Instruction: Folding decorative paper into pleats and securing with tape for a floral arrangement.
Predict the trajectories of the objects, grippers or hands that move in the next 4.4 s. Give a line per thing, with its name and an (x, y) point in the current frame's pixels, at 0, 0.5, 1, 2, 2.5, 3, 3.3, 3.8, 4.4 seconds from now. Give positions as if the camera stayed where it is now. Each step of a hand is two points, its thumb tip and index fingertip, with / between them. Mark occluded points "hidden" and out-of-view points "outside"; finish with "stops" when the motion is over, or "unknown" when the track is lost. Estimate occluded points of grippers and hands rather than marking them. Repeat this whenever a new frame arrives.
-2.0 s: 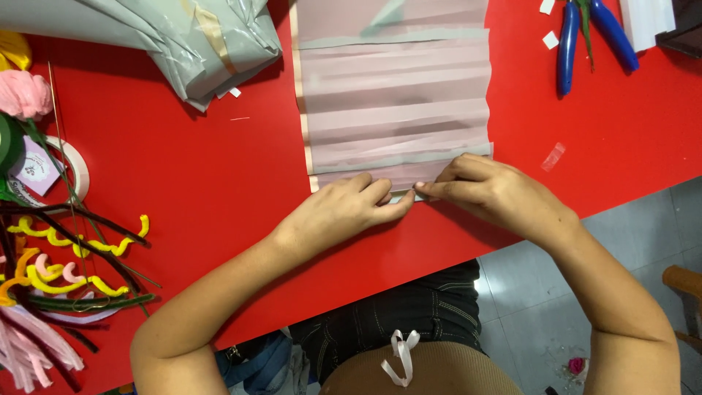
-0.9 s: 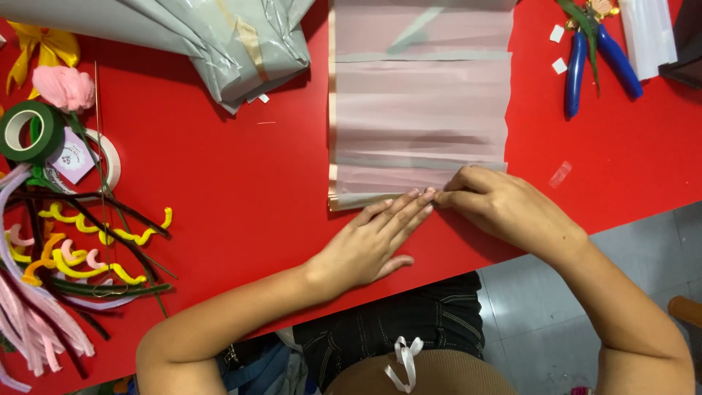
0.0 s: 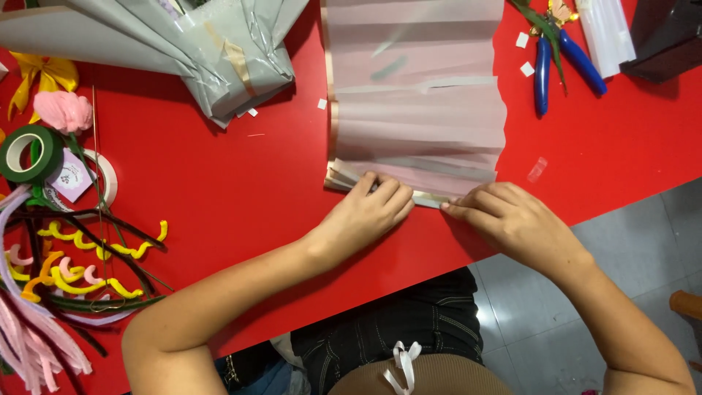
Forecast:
pink pleated wrapping paper with gold edge: (415, 99) (411, 96) (405, 90) (390, 107) (391, 104) (390, 107) (382, 114) stops
left hand: (389, 196)/(391, 195) (406, 188)/(410, 185) (409, 200)/(415, 197) (363, 198)/(366, 198) (347, 190)/(356, 193) (324, 199)/(335, 202) (319, 221)/(326, 224) (404, 260)/(423, 205) (373, 256)/(384, 207)
right hand: (466, 217)/(447, 203) (446, 203)/(457, 202) (444, 201)/(447, 200) (438, 198)/(435, 193) (462, 199)/(442, 186) (454, 207)/(433, 196) (449, 209)/(426, 203) (448, 214)/(436, 206) (490, 208)/(447, 198)

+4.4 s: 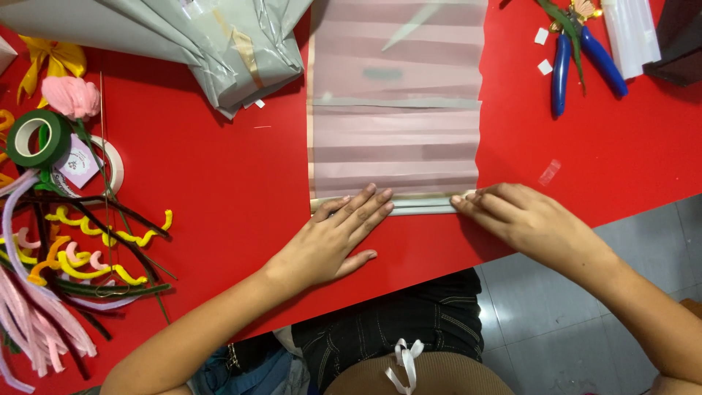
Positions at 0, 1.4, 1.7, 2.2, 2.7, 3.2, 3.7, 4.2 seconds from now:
pink pleated wrapping paper with gold edge: (395, 105) (389, 104) (388, 104) (387, 105) (384, 120) (379, 127) (384, 123) (386, 121)
left hand: (377, 252)/(390, 203) (380, 210)/(376, 204) (383, 213)/(378, 208) (381, 209)/(384, 212) (345, 232)/(354, 239) (330, 235)/(341, 237) (351, 225)/(362, 227) (385, 224)/(391, 228)
right hand: (500, 208)/(456, 196) (405, 215)/(407, 200) (408, 212)/(413, 207) (419, 205)/(422, 206) (445, 228)/(441, 225) (439, 228)/(434, 226) (437, 228)/(433, 223) (446, 226)/(443, 224)

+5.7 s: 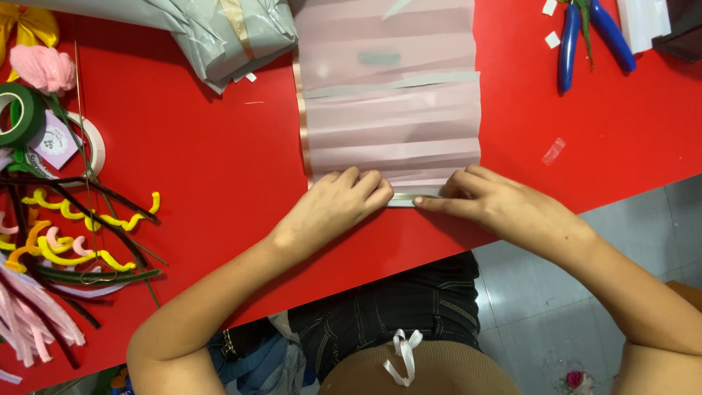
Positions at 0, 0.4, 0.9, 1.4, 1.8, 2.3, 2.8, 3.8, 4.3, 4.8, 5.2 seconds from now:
pink pleated wrapping paper with gold edge: (389, 99) (384, 98) (385, 101) (387, 99) (385, 98) (381, 100) (380, 98) (373, 104) stops
left hand: (361, 185)/(374, 188) (407, 243)/(419, 210) (363, 252)/(368, 208) (335, 232)/(364, 205) (336, 231)/(361, 205) (363, 218)/(365, 210) (385, 201)/(383, 196) (359, 203)/(368, 198) (322, 194)/(326, 196) (295, 196)/(307, 204) (298, 208)/(311, 212)
right hand: (462, 207)/(428, 205) (453, 205)/(434, 206) (474, 206)/(444, 203) (507, 213)/(505, 208) (477, 221)/(459, 212) (423, 210)/(428, 209) (414, 204)/(427, 205) (420, 198)/(422, 188) (421, 191)/(409, 184) (434, 192)/(411, 188) (425, 196)/(414, 193)

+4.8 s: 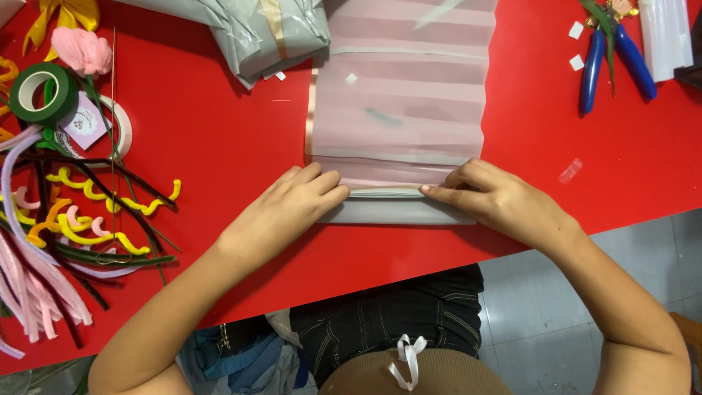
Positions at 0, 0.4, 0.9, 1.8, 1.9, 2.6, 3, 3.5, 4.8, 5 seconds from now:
pink pleated wrapping paper with gold edge: (397, 108) (399, 110) (402, 110) (402, 111) (401, 111) (401, 110) (398, 112) (398, 112) outside (443, 67)
left hand: (314, 193)/(326, 201) (316, 204)/(329, 210) (339, 215)/(348, 194) (351, 248)/(346, 189) (346, 243)/(341, 187) (380, 210)/(382, 196) (378, 213)/(380, 201) (386, 219)/(384, 201) outside (402, 179)/(425, 197)
right hand: (453, 199)/(430, 193) (444, 203)/(433, 199) (440, 209)/(434, 206) (486, 207)/(440, 200) (494, 209)/(442, 198) (447, 203)/(439, 197) (420, 212)/(435, 193) (423, 218)/(427, 192) (590, 79)/(582, 88) (503, 191)/(491, 178)

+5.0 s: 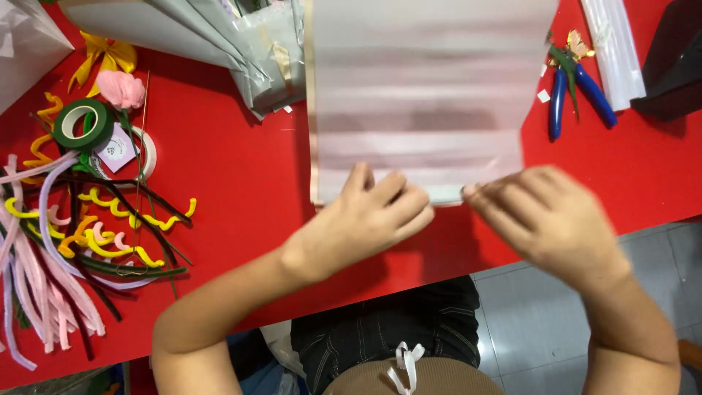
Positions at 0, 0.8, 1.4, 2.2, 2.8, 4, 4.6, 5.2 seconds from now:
pink pleated wrapping paper with gold edge: (422, 97) (410, 133) (410, 130) (410, 131) (411, 131) (407, 129) (418, 125) (413, 123)
left hand: (391, 189)/(411, 205) (358, 219)/(369, 221) (361, 215)/(354, 214) (371, 230)/(417, 221) (336, 229)/(366, 218) (366, 233)/(407, 220) (405, 220)/(420, 213) (406, 215)/(414, 215)
right hand: (481, 201)/(469, 188) (456, 229)/(451, 227) (482, 238)/(431, 219) (477, 239)/(433, 219) (477, 237)/(425, 216) (522, 227)/(511, 216) (433, 230)/(443, 224) (441, 223)/(447, 220)

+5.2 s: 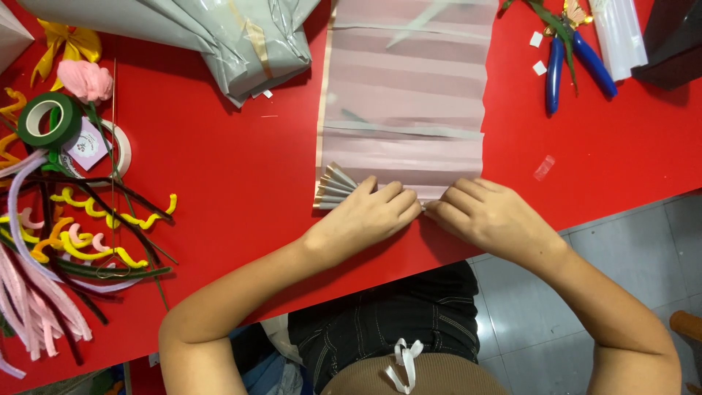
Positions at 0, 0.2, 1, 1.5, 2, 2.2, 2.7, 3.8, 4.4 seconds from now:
pink pleated wrapping paper with gold edge: (403, 108) (392, 107) (386, 104) (385, 102) (384, 101) (382, 101) (383, 101) (385, 120) (390, 118)
left hand: (399, 205)/(407, 204) (386, 200)/(395, 198) (329, 196)/(342, 198) (348, 191)/(357, 191) (381, 196)/(389, 192) (374, 194)/(382, 193) (335, 199)/(350, 198) (320, 213)/(326, 219) (263, 194)/(285, 199)
right hand: (435, 211)/(442, 208) (442, 201)/(444, 199) (449, 197)/(432, 191) (452, 195)/(431, 195) (414, 195)/(418, 186) (418, 195)/(420, 186) (435, 197)/(427, 193) (434, 212)/(424, 211) (430, 213)/(419, 215)

